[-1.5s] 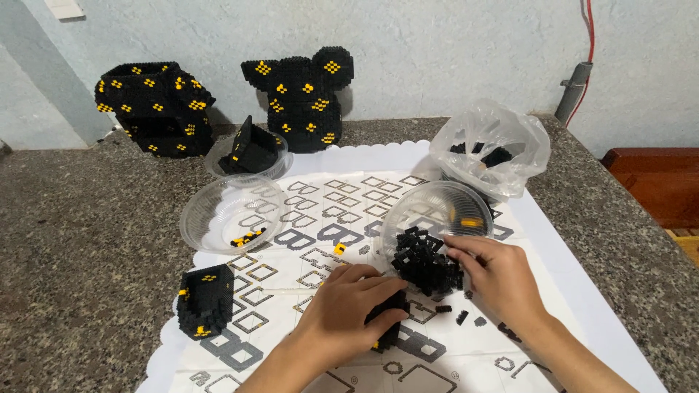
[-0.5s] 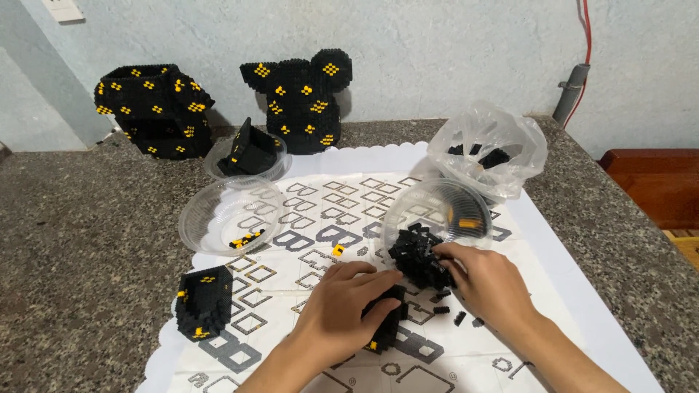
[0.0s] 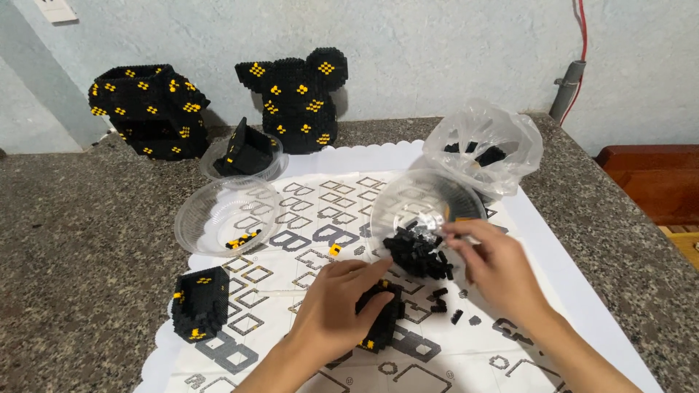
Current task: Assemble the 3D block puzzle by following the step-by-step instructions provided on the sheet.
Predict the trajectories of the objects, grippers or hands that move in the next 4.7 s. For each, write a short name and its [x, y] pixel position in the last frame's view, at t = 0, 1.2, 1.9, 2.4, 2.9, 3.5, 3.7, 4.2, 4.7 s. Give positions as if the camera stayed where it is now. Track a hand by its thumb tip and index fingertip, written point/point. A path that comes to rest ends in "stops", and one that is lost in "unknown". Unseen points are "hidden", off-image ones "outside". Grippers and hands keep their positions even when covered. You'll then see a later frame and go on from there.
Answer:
clear plastic bowl of black bricks: [425, 225] [386, 232] stops
shallow black brick tray with yellow marks: [381, 319] hidden [358, 315] [358, 315] [324, 328] [265, 349] [262, 357] stops
left hand: [388, 292]/[390, 263] [377, 291]/[399, 270] [477, 308]/[459, 313] [424, 311]/[439, 288] [390, 321]/[394, 311] [285, 354]/[247, 368] [321, 293]/[308, 298] [329, 288]/[344, 292] [388, 303]/[391, 301]
right hand: [450, 247]/[438, 233] [488, 227]/[476, 222] [503, 227]/[494, 227] [485, 234]/[474, 241] [441, 263]/[434, 292] [420, 291]/[409, 302] [396, 333]/[394, 292] [411, 313]/[395, 300] [438, 300]/[421, 290]

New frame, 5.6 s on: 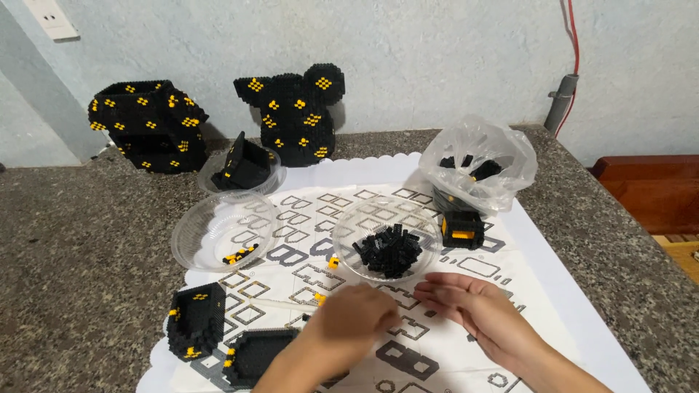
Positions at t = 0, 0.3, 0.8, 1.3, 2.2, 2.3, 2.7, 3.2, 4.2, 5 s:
small white plastic hammer tool: [299, 306] [299, 306] [299, 306] [299, 306] [299, 306] [299, 306] [299, 306] [299, 306] [312, 302] [384, 301]
tiny black and yellow brick piece: hidden hidden [422, 305] [417, 301] [416, 296] [416, 295] [416, 296] [416, 294] [411, 312] [409, 317]
left hand: [401, 319]/[393, 320] [405, 314]/[406, 312] [416, 318]/[420, 314] [414, 307]/[418, 301] [409, 298]/[412, 290] [408, 297]/[411, 289] [408, 298]/[410, 289] [408, 298]/[410, 288] [298, 312]/[305, 300] [375, 302]/[372, 311]
right hand: [437, 291]/[424, 280] [426, 294]/[412, 295] [427, 300]/[415, 293] [425, 297]/[416, 297] [422, 301]/[412, 285] [423, 301]/[413, 283] [424, 300]/[414, 284] [424, 301]/[417, 282] [420, 310]/[407, 311] [418, 310]/[404, 304]

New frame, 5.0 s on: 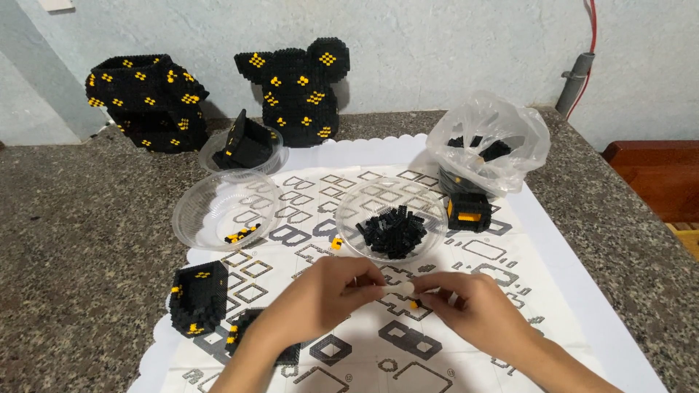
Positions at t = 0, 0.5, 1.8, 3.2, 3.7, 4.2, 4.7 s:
left hand: [382, 289]/[379, 297] [393, 294]/[396, 302] [397, 295]/[395, 304] [379, 279]/[382, 276] [373, 289]/[374, 289] [374, 303]/[370, 306] [385, 305]/[387, 308]
right hand: [425, 297]/[410, 291] [426, 304]/[414, 278] [427, 304]/[413, 274] [424, 303]/[410, 273] [419, 307]/[408, 279] [416, 304]/[413, 277] [423, 301]/[414, 276]

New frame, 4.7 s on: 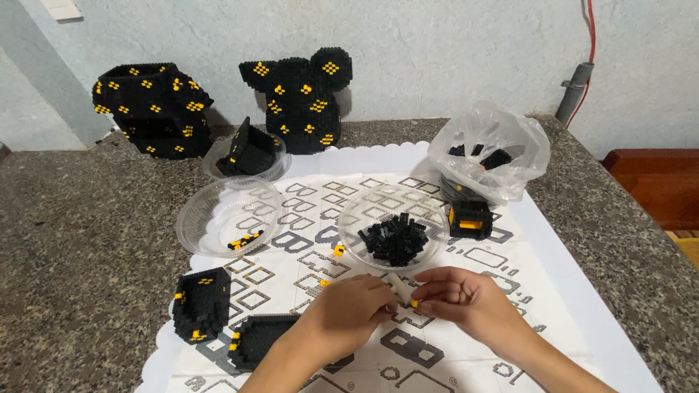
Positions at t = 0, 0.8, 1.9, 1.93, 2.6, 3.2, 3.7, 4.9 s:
small white plastic hammer tool: [399, 290] hidden hidden hidden hidden hidden hidden [414, 293]
left hand: [386, 311]/[388, 314] [396, 304]/[414, 298] [412, 294]/[415, 292] [412, 294]/[415, 292] [414, 294]/[415, 295] [416, 293]/[417, 296] [419, 297]/[418, 298] [403, 294]/[410, 294]

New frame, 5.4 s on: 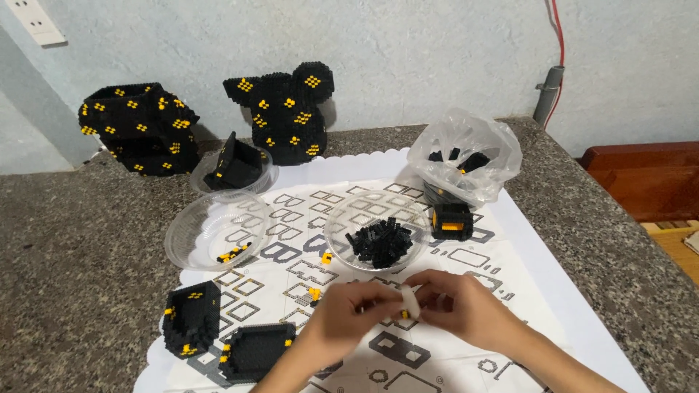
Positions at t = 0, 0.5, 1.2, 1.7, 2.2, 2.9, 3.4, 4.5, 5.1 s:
small white plastic hammer tool: [407, 300] [399, 300] [405, 307] [398, 298] [395, 308] [379, 317] stops
tiny black and yellow brick piece: [404, 314] [403, 316] [406, 316] [409, 326] [408, 313] [407, 297] hidden hidden [459, 285]
left hand: [396, 310]/[404, 312] [390, 303]/[398, 302] [402, 308]/[408, 310] [393, 303]/[402, 305] [390, 308]/[391, 305] [338, 259]/[339, 263] [367, 302]/[373, 298] [384, 311]/[375, 283] [381, 314]/[374, 288]
right hand: [417, 316]/[404, 294] [417, 316]/[405, 293] [420, 316]/[404, 291] [413, 318]/[402, 295] [416, 318]/[404, 284] [415, 306]/[407, 275] [444, 266]/[433, 247] [428, 264]/[419, 275] [422, 270]/[427, 292]

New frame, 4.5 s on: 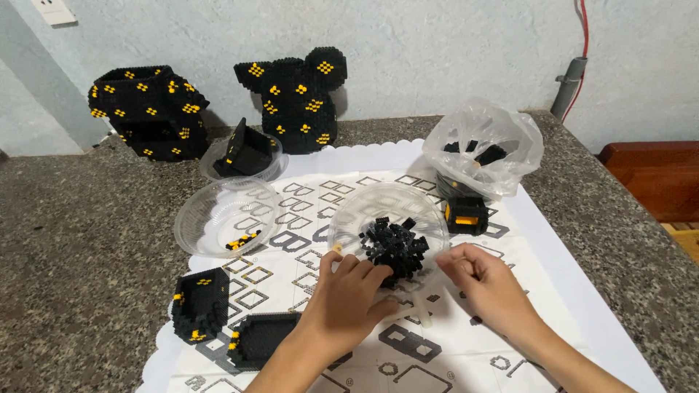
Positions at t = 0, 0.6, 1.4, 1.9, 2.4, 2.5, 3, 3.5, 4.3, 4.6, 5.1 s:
left hand: [397, 304]/[389, 276] [394, 306]/[388, 280] [397, 287]/[405, 260] [388, 274]/[384, 254] [389, 276]/[383, 245] [387, 275]/[379, 239] [378, 273]/[379, 248] [375, 279]/[373, 241] [373, 279]/[373, 241] [373, 280]/[372, 241] [394, 287]/[397, 257]
right hand: [444, 259]/[434, 269] [438, 265]/[442, 287] [434, 269]/[441, 291] [432, 270]/[436, 291] stops

